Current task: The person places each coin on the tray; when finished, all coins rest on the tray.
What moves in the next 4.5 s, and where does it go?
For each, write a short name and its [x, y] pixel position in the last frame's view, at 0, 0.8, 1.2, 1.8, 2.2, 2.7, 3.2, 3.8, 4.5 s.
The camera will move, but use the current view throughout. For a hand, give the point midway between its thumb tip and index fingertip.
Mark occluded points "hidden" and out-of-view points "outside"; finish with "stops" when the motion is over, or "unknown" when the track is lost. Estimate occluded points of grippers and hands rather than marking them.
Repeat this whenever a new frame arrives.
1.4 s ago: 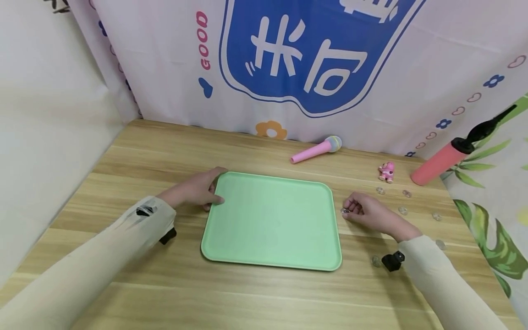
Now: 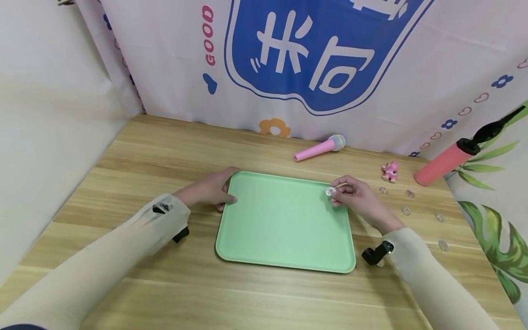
silver coin: [331, 192] [274, 188] [250, 181] [246, 183] [247, 185] stops
right hand: [324, 191] [267, 188] [244, 180] [239, 183] [239, 185] [238, 187] [239, 186] [252, 187] [319, 195]

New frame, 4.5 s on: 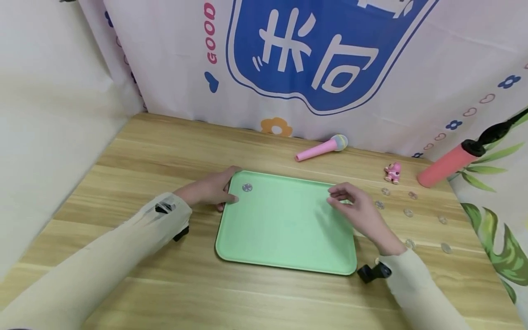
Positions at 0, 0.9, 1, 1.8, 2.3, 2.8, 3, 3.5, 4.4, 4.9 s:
silver coin: [376, 224] [376, 224] [376, 224] [376, 225] [378, 223] [379, 220] [373, 217] [327, 194] [276, 190] [268, 187]
right hand: [321, 196] [369, 223] [369, 223] [369, 226] [369, 222] [372, 219] [365, 215] [321, 193] [269, 190] [261, 188]

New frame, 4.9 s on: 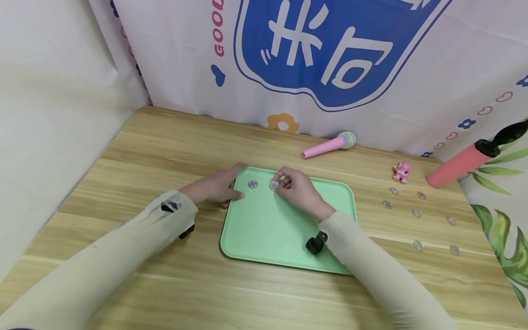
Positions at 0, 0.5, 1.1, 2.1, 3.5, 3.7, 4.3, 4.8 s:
right hand: [267, 185] [266, 186] [265, 187] [271, 186] [382, 199] [381, 200] stops

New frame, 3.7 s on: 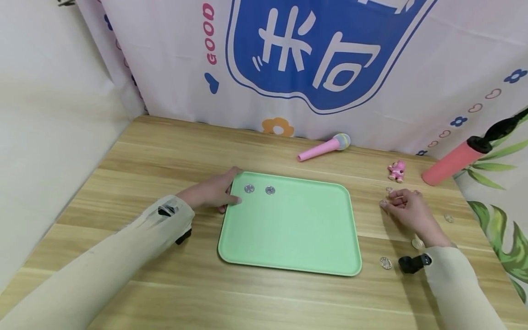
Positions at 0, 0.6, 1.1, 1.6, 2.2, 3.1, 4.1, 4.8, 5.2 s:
silver coin: [384, 204] [383, 204] [385, 202] [384, 203] [383, 203] [324, 191] [292, 192] stops
right hand: [377, 200] [376, 204] [377, 203] [376, 202] [374, 201] [317, 190] [283, 192] [283, 193] [288, 189]

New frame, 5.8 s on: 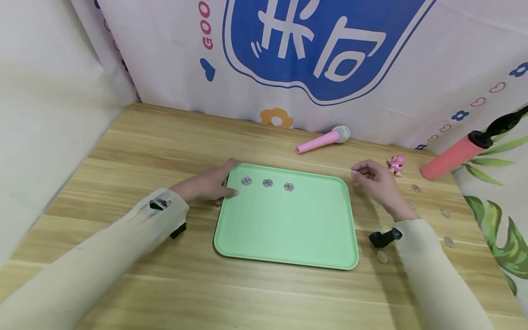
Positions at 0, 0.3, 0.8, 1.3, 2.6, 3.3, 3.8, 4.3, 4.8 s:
pale golden coin: [388, 185] [388, 185] [388, 185] [387, 185] [389, 186] [348, 178] [317, 186] [310, 188] [309, 190]
right hand: [345, 170] [376, 178] [381, 183] [381, 185] [379, 185] [342, 178] [311, 185] [304, 189] [303, 190]

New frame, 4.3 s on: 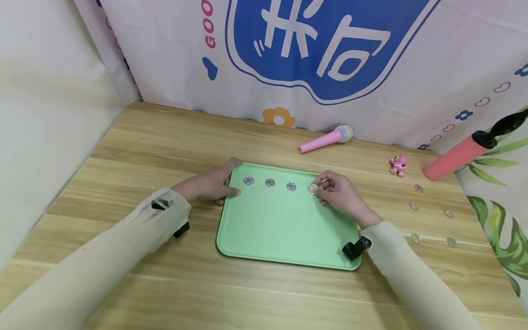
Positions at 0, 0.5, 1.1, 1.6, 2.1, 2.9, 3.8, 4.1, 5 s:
right hand: [306, 188] [306, 190] [306, 190] [336, 182] [388, 184] [413, 189] [414, 189] [412, 188] [401, 188]

